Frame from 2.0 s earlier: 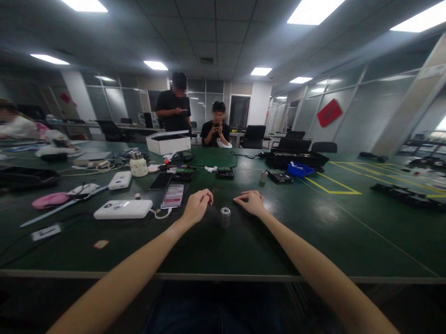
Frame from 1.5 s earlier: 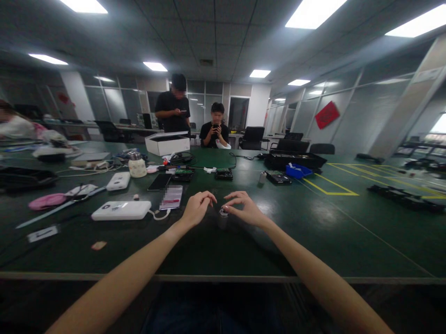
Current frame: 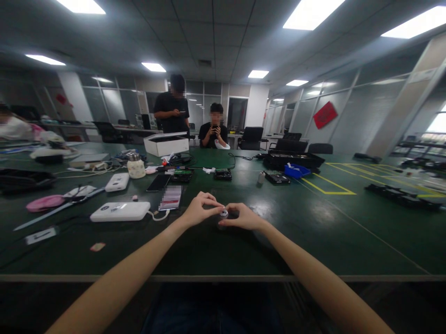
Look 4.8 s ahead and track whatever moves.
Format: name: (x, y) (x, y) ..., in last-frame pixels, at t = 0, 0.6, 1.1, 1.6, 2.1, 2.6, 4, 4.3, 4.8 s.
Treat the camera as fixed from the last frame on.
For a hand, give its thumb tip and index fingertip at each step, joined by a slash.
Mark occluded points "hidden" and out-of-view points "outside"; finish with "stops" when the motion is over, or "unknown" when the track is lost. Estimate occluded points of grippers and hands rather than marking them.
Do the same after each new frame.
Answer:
left hand: (222, 210)/(223, 208) (210, 195)/(216, 197) (205, 198)/(211, 203) (206, 199)/(212, 205) (224, 211)/(224, 210) (208, 201)/(209, 202) (205, 193)/(203, 200) stops
right hand: (222, 224)/(221, 216) (222, 209)/(222, 210) (235, 199)/(235, 198) (223, 211)/(222, 209) (222, 223)/(219, 213) (222, 223)/(220, 214) (234, 199)/(235, 200) (232, 195)/(230, 194) (223, 210)/(223, 209)

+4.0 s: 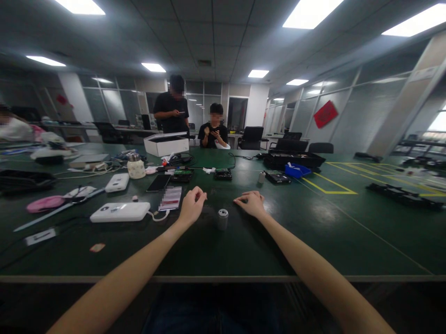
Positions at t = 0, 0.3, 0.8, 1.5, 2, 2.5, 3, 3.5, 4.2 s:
left hand: (205, 193)/(203, 200) (204, 195)/(203, 200) (204, 195)/(204, 201) (225, 211)/(225, 209) (207, 200)/(207, 201) (223, 208)/(224, 207) (223, 209)/(225, 208) (209, 198)/(217, 200) (203, 198)/(206, 207)
right hand: (234, 199)/(236, 200) (232, 195)/(230, 194) (223, 210)/(223, 210) (221, 220)/(220, 215) (221, 221)/(220, 214) (221, 222)/(222, 216) (221, 222)/(222, 216) (221, 212)/(221, 212) (232, 195)/(229, 195)

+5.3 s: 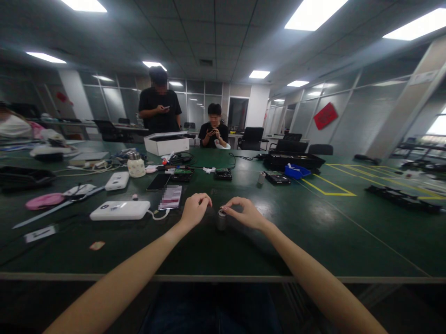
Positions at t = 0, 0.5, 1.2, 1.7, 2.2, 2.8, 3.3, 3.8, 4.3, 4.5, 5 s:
left hand: (207, 199)/(211, 208) (218, 202)/(220, 202) (209, 196)/(209, 195) (216, 201)/(217, 200) (224, 210)/(224, 208) (212, 198)/(219, 198) (206, 198)/(210, 207) (206, 200)/(210, 209) (208, 201)/(213, 210) (214, 202)/(218, 203) (225, 212)/(223, 210)
right hand: (224, 209)/(223, 211) (220, 219)/(218, 208) (220, 222)/(220, 215) (220, 223)/(220, 214) (220, 223)/(221, 217) (221, 211)/(221, 211) (235, 200)/(237, 200) (225, 205)/(224, 204) (222, 210)/(221, 210) (221, 213)/(220, 210) (221, 223)/(222, 216)

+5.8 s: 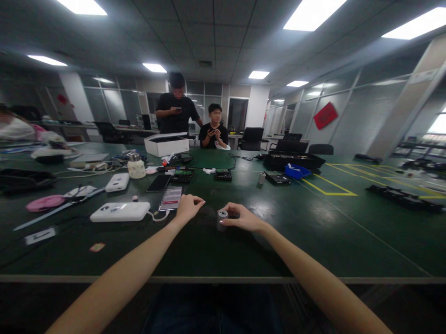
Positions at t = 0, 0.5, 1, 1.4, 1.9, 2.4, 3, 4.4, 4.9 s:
left hand: (204, 201)/(204, 203) (224, 206)/(224, 205) (220, 201)/(221, 200) (188, 181)/(186, 181) (223, 210)/(224, 210) (219, 201)/(222, 204) (215, 198)/(217, 205) (225, 211)/(224, 210) (208, 202)/(208, 203)
right hand: (220, 224)/(220, 216) (221, 223)/(222, 216) (229, 212)/(220, 197) (227, 220)/(218, 203) (227, 228)/(218, 213) (223, 211)/(221, 207) (237, 205)/(236, 204) (222, 222)/(222, 216) (222, 221)/(221, 215)

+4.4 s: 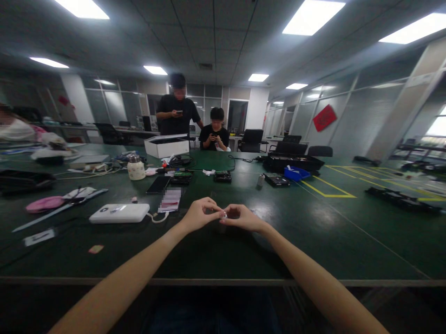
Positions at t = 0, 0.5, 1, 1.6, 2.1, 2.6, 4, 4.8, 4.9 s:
left hand: (224, 212)/(224, 211) (208, 204)/(207, 205) (222, 212)/(223, 212) (220, 204)/(218, 207) (215, 199)/(214, 207) (206, 200)/(205, 210) (208, 205)/(208, 207) (225, 213)/(221, 212) (225, 213)/(221, 211)

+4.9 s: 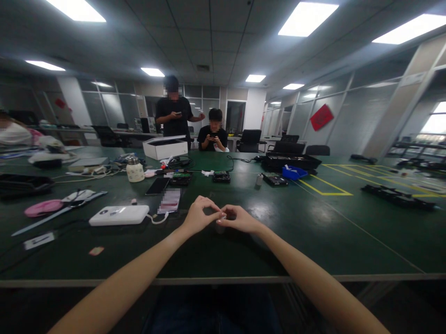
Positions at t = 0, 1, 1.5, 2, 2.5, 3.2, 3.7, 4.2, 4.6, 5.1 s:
left hand: (224, 213)/(220, 211) (207, 197)/(210, 202) (211, 200)/(214, 205) (220, 209)/(219, 207) (217, 204)/(218, 203) (222, 210)/(223, 211) (204, 194)/(209, 193) (205, 201)/(211, 202) (205, 202)/(211, 203) (208, 203)/(213, 204)
right hand: (218, 222)/(218, 217) (230, 199)/(227, 198) (219, 211)/(219, 211) (217, 221)/(220, 215) (216, 226)/(221, 218) (216, 226)/(221, 218) (219, 214)/(218, 213) (233, 208)/(232, 207) (220, 210)/(218, 211) (220, 213)/(220, 215)

